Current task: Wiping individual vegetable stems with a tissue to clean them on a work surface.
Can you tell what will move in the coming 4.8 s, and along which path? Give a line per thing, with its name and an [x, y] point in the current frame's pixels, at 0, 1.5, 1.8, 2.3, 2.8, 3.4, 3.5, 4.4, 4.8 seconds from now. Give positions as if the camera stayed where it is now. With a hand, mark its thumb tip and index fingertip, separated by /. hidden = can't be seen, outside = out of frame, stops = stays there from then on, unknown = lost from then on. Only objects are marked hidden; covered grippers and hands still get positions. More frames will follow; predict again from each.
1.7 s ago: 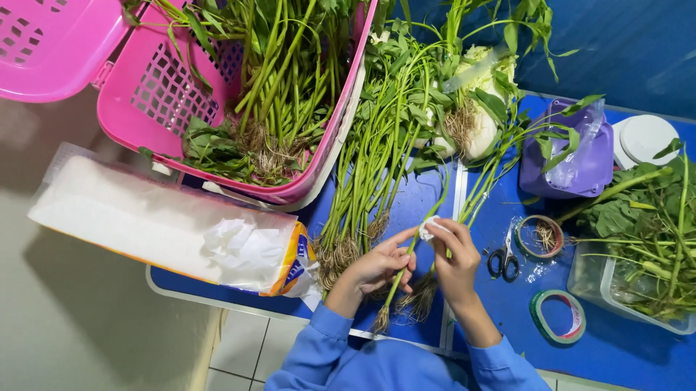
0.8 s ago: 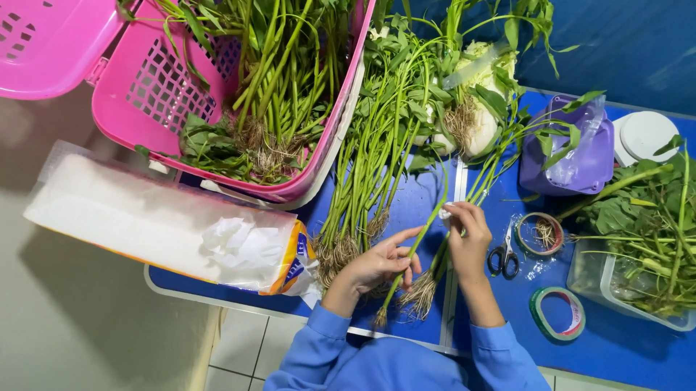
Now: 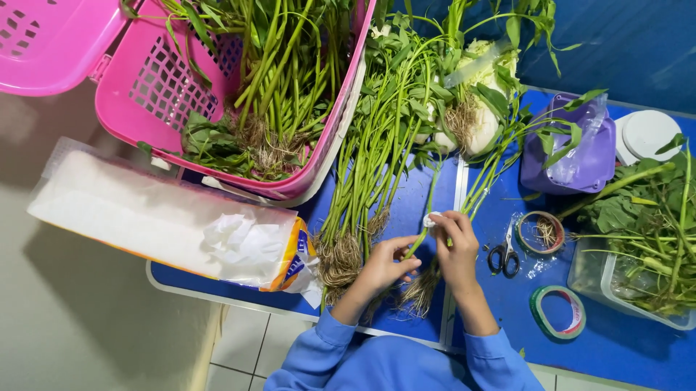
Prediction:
small crumpled white tissue: [431, 220] [420, 244] [433, 229] [422, 253] [440, 237] [442, 233] [428, 237] [429, 230] [419, 243]
left hand: [419, 263]/[419, 239] [424, 263]/[426, 233] [429, 270]/[428, 232] [416, 273]/[418, 222] [421, 281]/[424, 226] [419, 277]/[423, 222] [419, 273]/[418, 220] [416, 245]/[419, 224] [417, 255]/[420, 225]
right hand: [439, 223]/[431, 217] [434, 239]/[418, 249] [445, 227]/[430, 232] [422, 263]/[420, 255] [443, 237]/[435, 233] [445, 233]/[444, 223] [433, 240]/[425, 237] [420, 236]/[416, 230] [425, 238]/[415, 230]

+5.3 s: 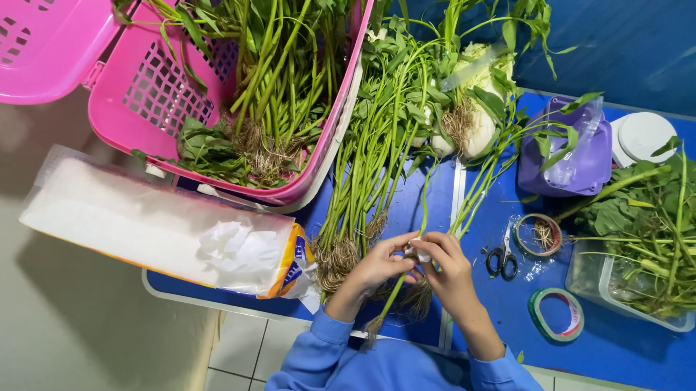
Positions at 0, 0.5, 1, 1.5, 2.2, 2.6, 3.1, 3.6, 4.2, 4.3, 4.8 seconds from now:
small crumpled white tissue: [420, 252] [432, 241] [431, 234] [426, 237] [431, 239] [431, 255] stops
right hand: [423, 248]/[414, 244] [434, 239]/[426, 235] [434, 231]/[428, 228] [425, 232]/[421, 230] [431, 235]/[427, 230] [413, 247]/[420, 248] [414, 248]/[423, 251] [415, 245]/[423, 251] [411, 243]/[421, 250] [411, 248]/[420, 254] [416, 249]/[419, 249]

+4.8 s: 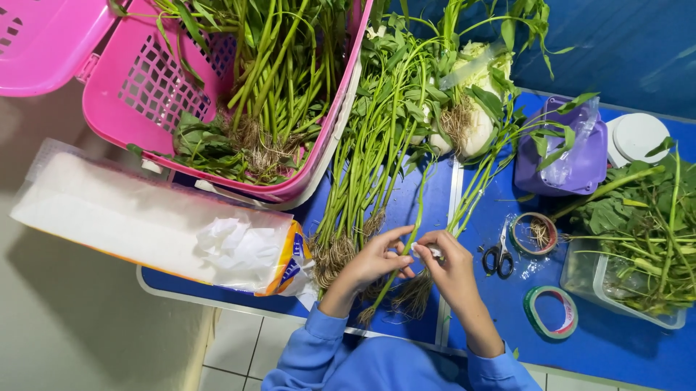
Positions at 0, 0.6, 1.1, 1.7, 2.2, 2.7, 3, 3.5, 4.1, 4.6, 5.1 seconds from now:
small crumpled white tissue: [432, 253] [433, 250] [434, 251] [456, 233] [474, 231] [499, 205] [502, 246] [481, 290] [476, 294] [460, 260] [457, 257]
short water spinach stem with roots: [410, 241] [412, 242] [412, 242] [418, 248] [447, 242] [460, 224] [460, 224] hidden hidden hidden hidden
long leafy water spinach stem with roots: hidden hidden hidden hidden hidden hidden [400, 164] [400, 164] [416, 170] [451, 180] [454, 176]
left hand: [410, 261]/[414, 229] [411, 263]/[418, 230] [411, 264]/[418, 231] [413, 274]/[423, 237] [428, 286]/[435, 255] [435, 271]/[429, 234] [403, 237]/[400, 221] [399, 195]/[393, 181] [413, 203]/[409, 177] [440, 251]/[439, 222] [420, 178]/[419, 161]
right hand: [416, 246]/[419, 246] [414, 246]/[418, 248] [414, 247]/[418, 247] [437, 226]/[441, 225] [467, 196]/[463, 185] [497, 172]/[505, 167] [501, 212]/[494, 205] [471, 257]/[459, 248] [466, 261]/[455, 252] [449, 230]/[444, 218] [444, 223]/[441, 223]

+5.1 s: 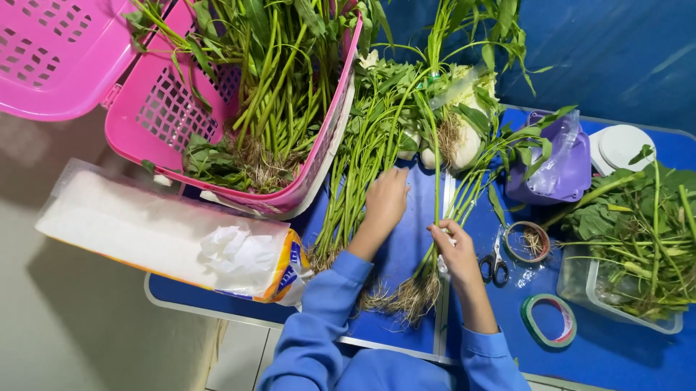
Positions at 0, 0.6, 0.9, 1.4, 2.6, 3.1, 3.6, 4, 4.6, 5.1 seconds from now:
small crumpled white tissue: [445, 261] [471, 256] [476, 265] [472, 262] [405, 253] [404, 259] [396, 261] [422, 238] stops
long leafy water spinach stem with roots: [437, 182] [508, 174] [539, 164] [521, 151] [443, 188] stops
left hand: [408, 187]/[407, 171] [399, 124]/[378, 90] [397, 119]/[373, 86] [437, 212]/[439, 187] [408, 280]/[415, 253] [410, 276]/[416, 252] [409, 274]/[410, 248] [414, 282]/[412, 244] [410, 282]/[411, 247] [416, 283]/[417, 254]
right hand: [432, 228]/[429, 229] [484, 228]/[482, 225] [485, 238]/[484, 232] [473, 232]/[472, 222] [412, 254]/[406, 246] [412, 256]/[403, 250] [402, 260]/[396, 256] [428, 239]/[423, 232] [426, 237]/[421, 232] [422, 243]/[419, 238]

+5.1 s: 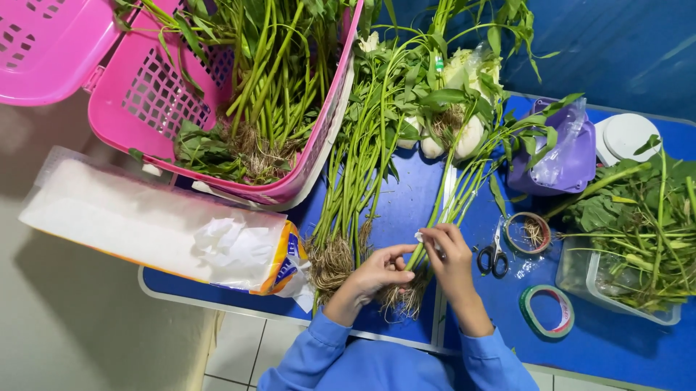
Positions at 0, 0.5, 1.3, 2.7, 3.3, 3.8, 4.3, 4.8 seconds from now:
small crumpled white tissue: [420, 236] [415, 241] [450, 218] [442, 233] [434, 234] [429, 233] [455, 221] [442, 222]
long leafy water spinach stem with roots: [444, 185] [438, 186] [453, 189] [459, 193] stops
left hand: [417, 278]/[418, 248] [414, 273]/[413, 248] [415, 284]/[420, 258] [403, 273]/[413, 250] [399, 269]/[410, 246] [400, 274]/[414, 254] stops
right hand: [425, 237]/[421, 233] [421, 243]/[416, 236] [459, 218]/[455, 211] [450, 236]/[445, 227] [443, 238]/[437, 229] [436, 239]/[430, 231] [461, 223]/[459, 215] [447, 227]/[442, 221]

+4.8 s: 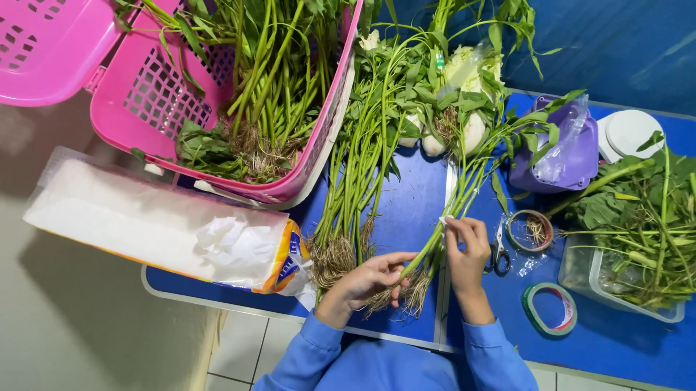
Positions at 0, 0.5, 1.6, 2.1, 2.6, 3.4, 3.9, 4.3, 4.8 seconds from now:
small crumpled white tissue: [445, 220] [417, 246] [429, 235] [411, 254] [426, 235] [411, 250] [433, 232] [431, 238] [428, 237]
right hand: [449, 225]/[445, 220] [417, 252]/[410, 247] [431, 246]/[427, 236] [412, 266]/[408, 255] [428, 240]/[429, 227] [412, 255]/[409, 249] [434, 237]/[429, 232] [431, 244]/[423, 239] [436, 238]/[429, 234]

